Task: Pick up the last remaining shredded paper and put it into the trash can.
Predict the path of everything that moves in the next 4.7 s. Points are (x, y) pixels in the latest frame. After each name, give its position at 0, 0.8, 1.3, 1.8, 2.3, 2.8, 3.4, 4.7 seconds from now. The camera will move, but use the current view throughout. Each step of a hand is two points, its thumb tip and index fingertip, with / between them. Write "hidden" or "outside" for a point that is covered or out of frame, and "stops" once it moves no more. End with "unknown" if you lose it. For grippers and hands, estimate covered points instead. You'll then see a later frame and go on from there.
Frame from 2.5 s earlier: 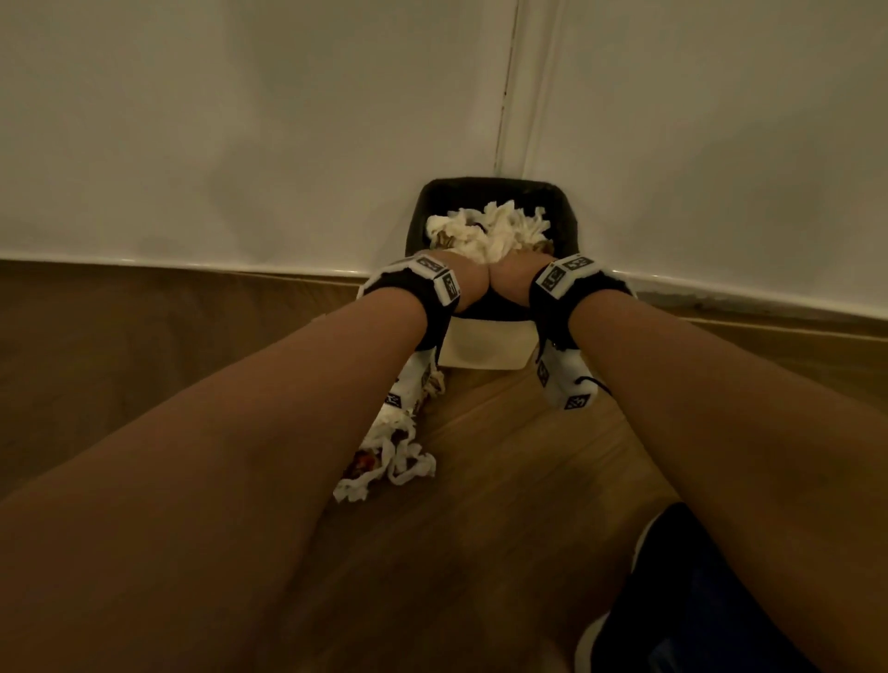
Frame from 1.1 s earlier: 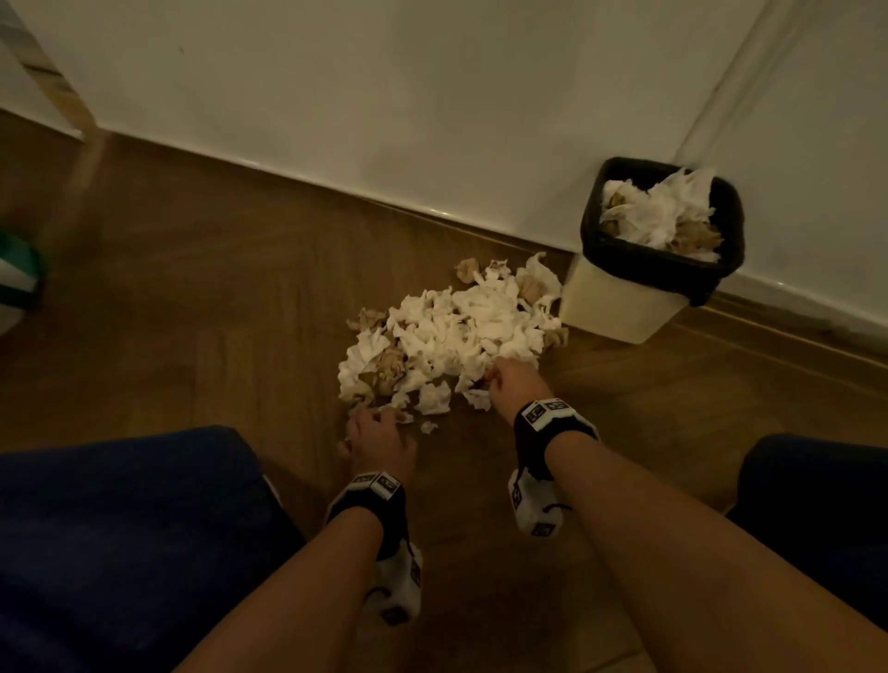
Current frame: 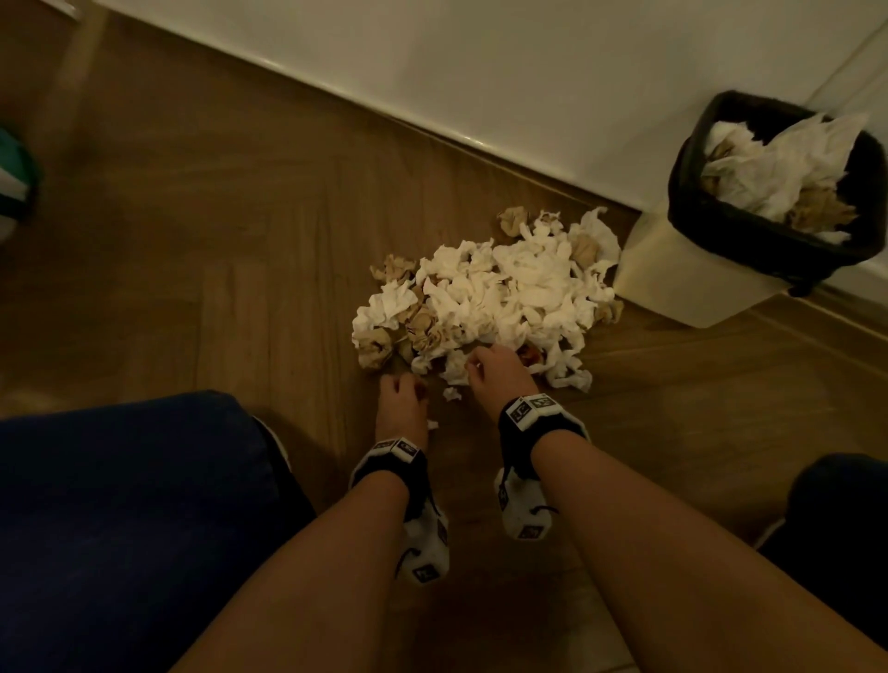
small white paper scrap: (455, 368) (447, 384) (452, 410) (499, 355) (712, 263) outside hidden hidden
left hand: (423, 394)/(418, 383) (402, 408)/(402, 389) (392, 404)/(393, 390) (412, 382)/(422, 350) (560, 253)/(589, 225) (787, 162)/(792, 136) (743, 201)/(743, 200) (485, 383)/(507, 360)
right hand: (469, 360)/(470, 363) (441, 400)/(448, 369) (453, 396)/(448, 397) (508, 368)/(495, 359) (728, 273)/(710, 244) outside (795, 226)/(777, 235) (596, 429)/(557, 362)

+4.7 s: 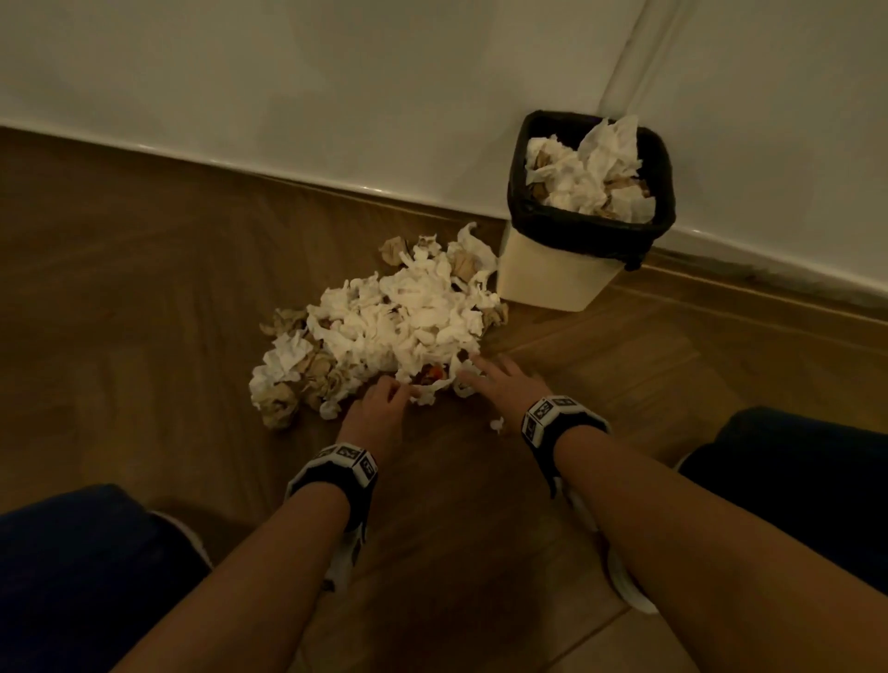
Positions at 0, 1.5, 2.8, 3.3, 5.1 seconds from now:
twisted white paper strip: (465, 380) (526, 395) (559, 367) (605, 261) hidden
tiny white paper scrap: hidden (429, 397) (439, 394) (483, 257) hidden
left hand: (394, 412)/(412, 385) (425, 406)/(429, 378) (444, 381)/(440, 374) (495, 259)/(495, 249) unknown
right hand: (508, 427)/(459, 373) (537, 410)/(541, 405) (584, 372)/(587, 375) (628, 267)/(642, 269) unknown

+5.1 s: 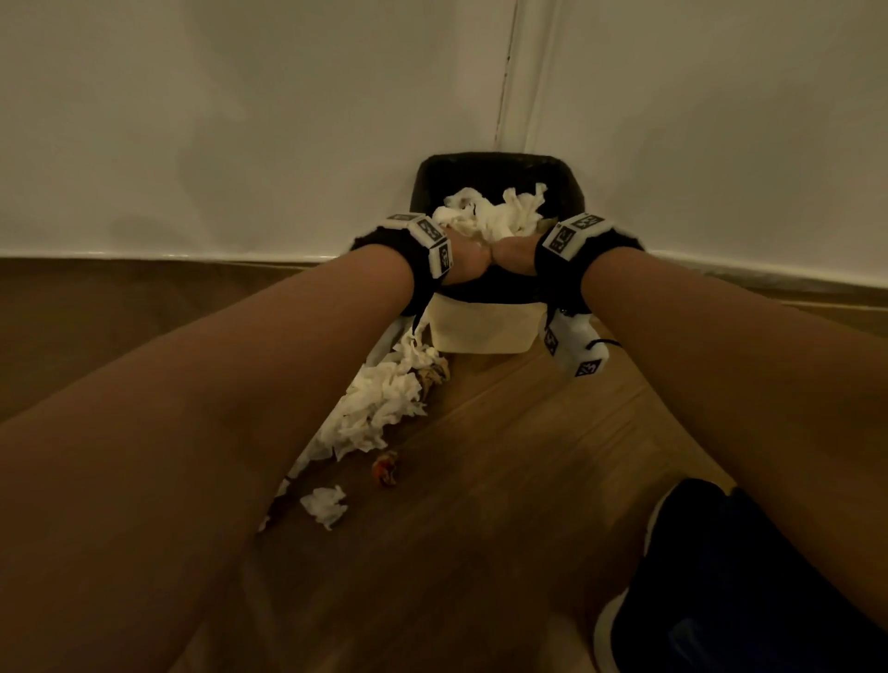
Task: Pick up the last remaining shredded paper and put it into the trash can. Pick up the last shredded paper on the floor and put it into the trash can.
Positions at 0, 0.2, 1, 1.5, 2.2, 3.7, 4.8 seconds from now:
red crumpled scrap: (386, 469) (386, 469) (386, 469) (386, 469) (375, 484) hidden hidden
brown and white paper scraps: (244, 489) (244, 489) (244, 489) (244, 489) (244, 489) (277, 483) (366, 464)

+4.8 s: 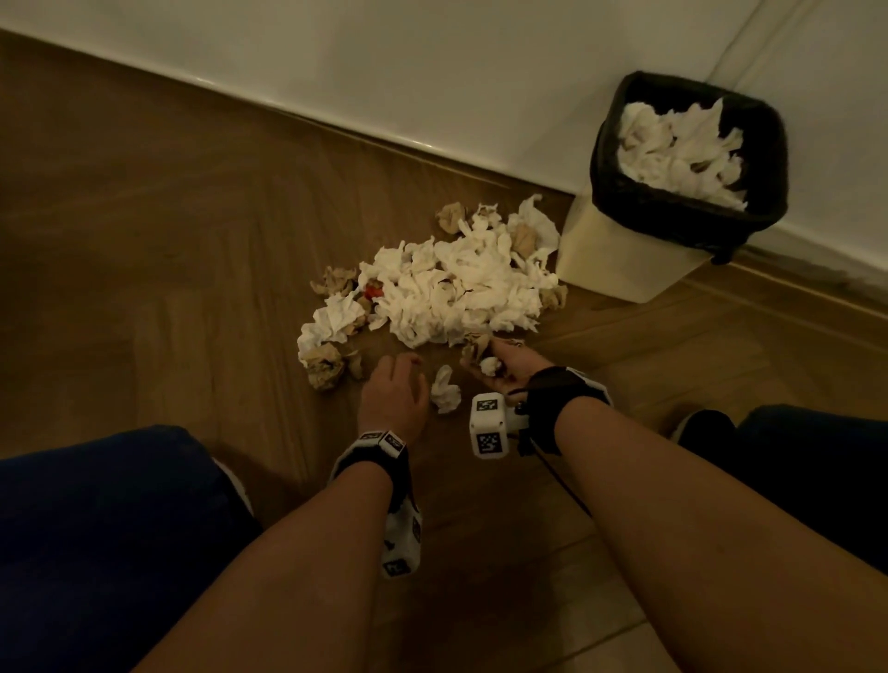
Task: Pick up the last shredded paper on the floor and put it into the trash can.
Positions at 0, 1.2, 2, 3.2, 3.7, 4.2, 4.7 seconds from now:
small white paper wad: (444, 391) (522, 296) (739, 102) hidden hidden hidden hidden
brown and white paper scraps: (481, 357) (697, 311) outside hidden (727, 176) stops
left hand: (421, 373)/(417, 357) (520, 304)/(520, 279) (726, 124)/(726, 100) (647, 182)/(640, 179) (645, 166)/(672, 157) (427, 226)/(441, 211) (335, 365)/(325, 338)
right hand: (480, 341)/(479, 342) (677, 295)/(693, 287) outside (681, 184)/(708, 140) (720, 209)/(718, 190) (609, 207)/(584, 191) (445, 281)/(419, 280)

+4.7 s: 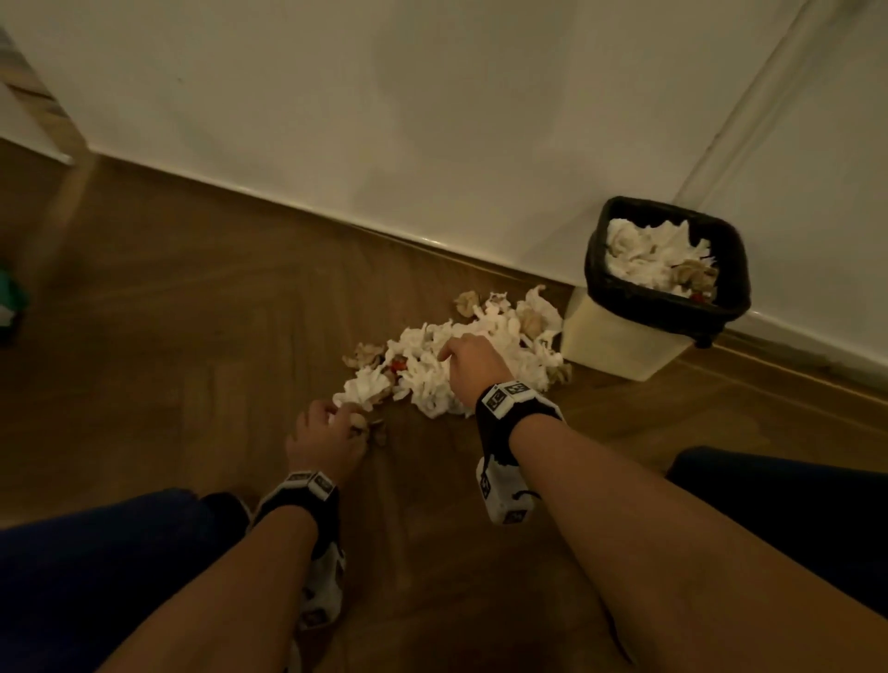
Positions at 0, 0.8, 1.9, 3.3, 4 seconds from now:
crumpled brown paper ball: (355, 420) hidden hidden (605, 234) hidden
crumpled white tissue: (364, 389) (364, 389) (364, 416) (726, 205) hidden
left hand: (362, 431)/(354, 406) (331, 417)/(330, 422) (294, 428)/(308, 456) (627, 249)/(622, 219) (657, 250)/(667, 237)
right hand: (462, 358)/(439, 357) (409, 396)/(397, 397) (367, 447)/(359, 441) (691, 228)/(677, 220) (742, 243)/(733, 221)

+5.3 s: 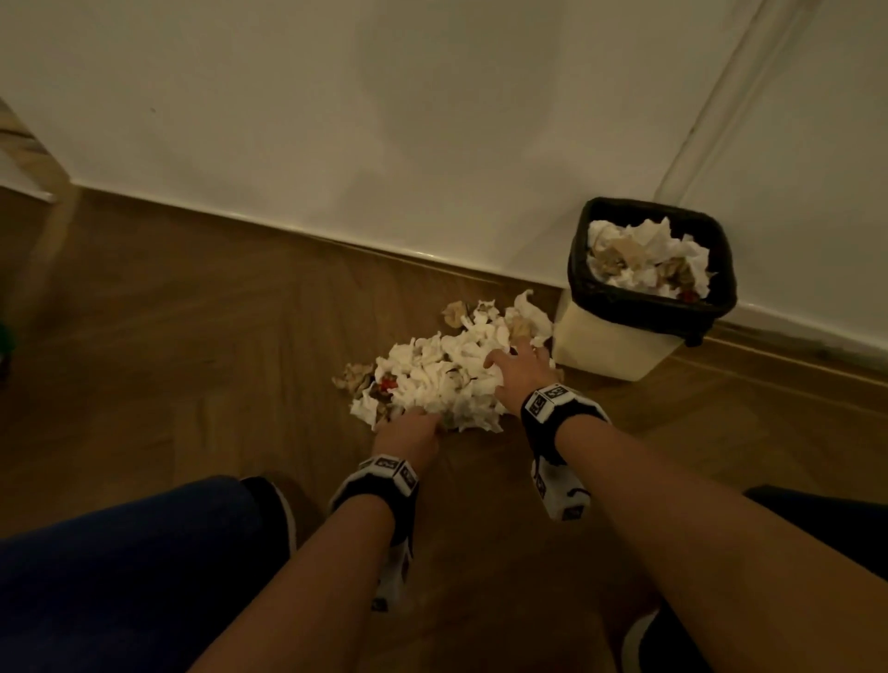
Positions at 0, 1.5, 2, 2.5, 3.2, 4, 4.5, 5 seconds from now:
long white paper strip: hidden (519, 312) (656, 98) (681, 243) (680, 254) stops
torn white paper piece: hidden hidden hidden hidden (648, 388) (615, 404) (600, 412) (597, 438)
left hand: (431, 428)/(440, 425) (467, 334)/(470, 321) (568, 176)/(557, 171) (638, 200)/(634, 193) (656, 271)/(642, 275) (467, 403)/(477, 379) (523, 427)/(571, 397) (576, 399)/(570, 381)
right hand: (506, 387)/(486, 368) (573, 316)/(568, 305) (749, 107)/(747, 78) (725, 268)/(708, 255) (728, 282)/(718, 259) (596, 404)/(590, 376) (604, 439)/(584, 413) (597, 444)/(589, 429)

